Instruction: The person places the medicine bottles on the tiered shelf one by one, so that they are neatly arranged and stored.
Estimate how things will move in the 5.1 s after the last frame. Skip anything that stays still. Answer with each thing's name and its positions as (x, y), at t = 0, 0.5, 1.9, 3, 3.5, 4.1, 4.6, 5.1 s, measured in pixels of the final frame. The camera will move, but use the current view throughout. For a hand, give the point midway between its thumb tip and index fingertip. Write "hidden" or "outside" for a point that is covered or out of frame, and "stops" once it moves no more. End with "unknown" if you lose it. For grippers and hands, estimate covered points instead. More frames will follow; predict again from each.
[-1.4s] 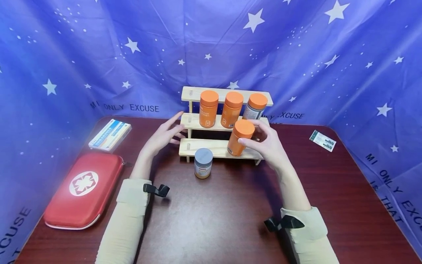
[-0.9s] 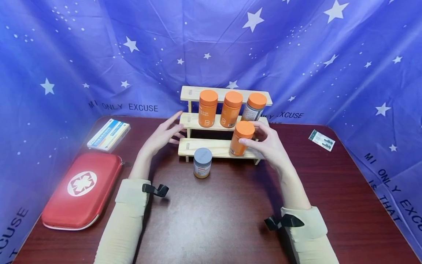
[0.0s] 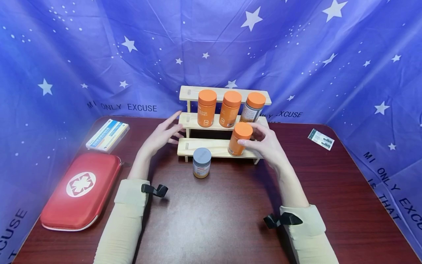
orange medicine bottle: (240, 139) (244, 137) (232, 138) stops
right hand: (244, 134) (248, 133) (236, 133) (233, 133) (241, 129) (229, 153) (211, 157) (204, 158)

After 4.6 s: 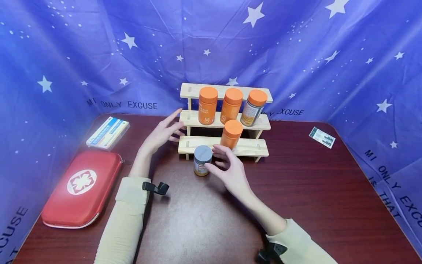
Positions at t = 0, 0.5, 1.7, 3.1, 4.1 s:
gray-capped medicine bottle: (202, 160) (203, 160) (202, 161) (206, 138) (206, 135)
right hand: (212, 155) (206, 156) (204, 157) (208, 132) (212, 127)

